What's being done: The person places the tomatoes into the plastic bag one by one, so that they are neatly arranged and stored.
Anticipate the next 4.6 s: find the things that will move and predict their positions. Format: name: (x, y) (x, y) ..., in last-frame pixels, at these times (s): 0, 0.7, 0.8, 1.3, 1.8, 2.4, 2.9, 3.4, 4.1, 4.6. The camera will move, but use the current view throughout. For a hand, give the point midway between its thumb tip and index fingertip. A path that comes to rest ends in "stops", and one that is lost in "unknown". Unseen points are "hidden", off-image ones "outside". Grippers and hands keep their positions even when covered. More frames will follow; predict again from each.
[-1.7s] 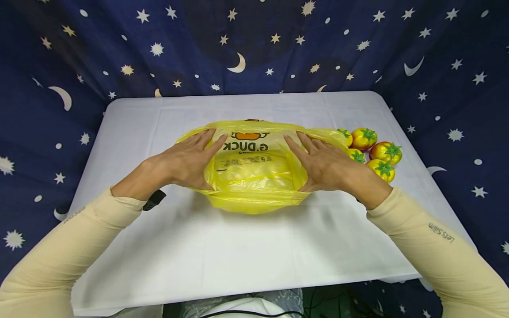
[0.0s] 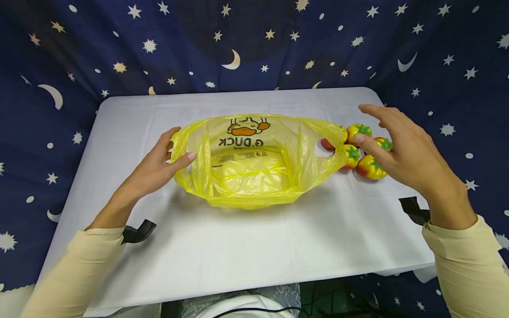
red-yellow tomato: (371, 167) (371, 167) (371, 167) (371, 167) (371, 167) (370, 167) (369, 168) (375, 166) (378, 161) (375, 151)
left hand: (194, 140) (199, 152) (201, 154) (204, 160) (203, 165) stops
right hand: (367, 123) (394, 132) (398, 134) (397, 145) (385, 155) (375, 160) (371, 163) (379, 162) (384, 151) (379, 140)

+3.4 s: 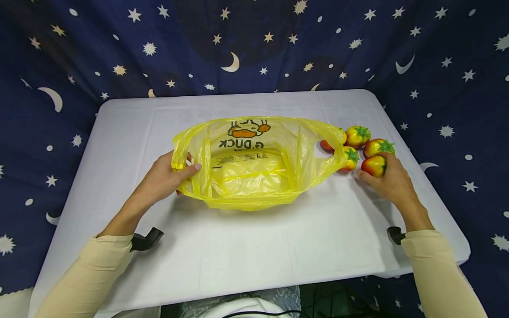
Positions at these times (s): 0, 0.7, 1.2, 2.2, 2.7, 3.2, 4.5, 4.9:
red-yellow tomato: (375, 167) (377, 161) (374, 152) (338, 117) (273, 113) (228, 141) (221, 160) (220, 162)
right hand: (379, 163) (383, 152) (378, 141) (337, 108) (269, 113) (227, 145) (225, 158) (223, 159)

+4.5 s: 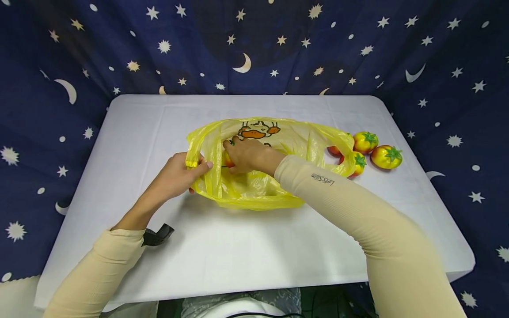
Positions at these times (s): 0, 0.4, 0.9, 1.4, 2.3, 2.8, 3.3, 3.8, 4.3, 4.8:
right hand: (234, 158) (232, 158) (230, 159) (232, 157) (251, 150) (308, 128) (360, 124) (371, 142) (359, 156) (356, 157)

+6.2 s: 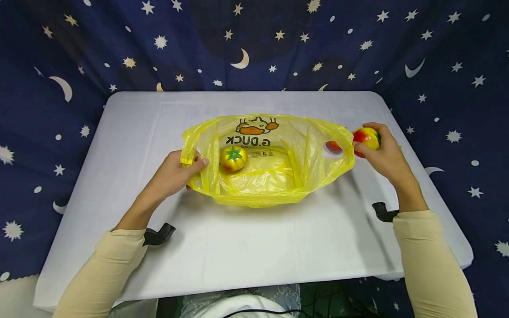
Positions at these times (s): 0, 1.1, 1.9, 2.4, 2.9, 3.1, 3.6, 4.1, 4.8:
red-yellow tomato: (366, 141) (296, 130) (245, 149) (249, 152) (246, 153) (245, 154) (247, 154) (253, 154) (253, 154)
right hand: (369, 132) (294, 129) (245, 149) (252, 151) (251, 152) (249, 152) (249, 152) (266, 139) (352, 99)

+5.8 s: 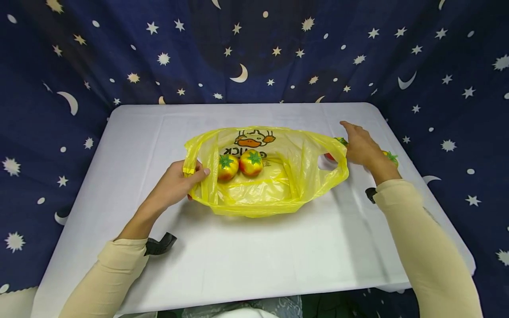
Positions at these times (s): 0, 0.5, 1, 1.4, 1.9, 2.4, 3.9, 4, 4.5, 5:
red-yellow tomato: (336, 150) (336, 150) (333, 152) (333, 151) (334, 138) (342, 125) (263, 139) (260, 142) (260, 153) (268, 156)
right hand: (350, 135) (334, 140) (335, 145) (333, 146) (337, 134) (342, 117) (260, 143) (257, 146) (258, 154) (269, 157)

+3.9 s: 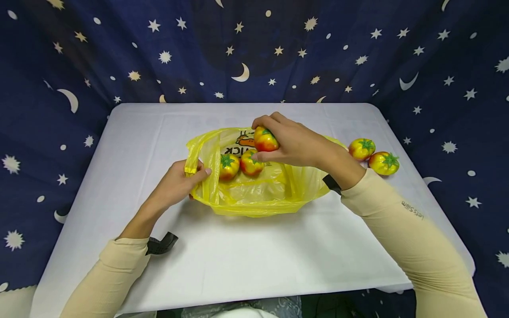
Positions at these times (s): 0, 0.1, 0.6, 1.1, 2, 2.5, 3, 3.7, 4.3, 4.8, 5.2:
red-yellow tomato: (266, 140) (263, 142) (262, 153) (269, 156) (271, 163) (271, 164) (275, 167) stops
right hand: (262, 143) (259, 146) (260, 154) (271, 157) (275, 162) (274, 166) (269, 160) (300, 132) (378, 119) (398, 143) (400, 157)

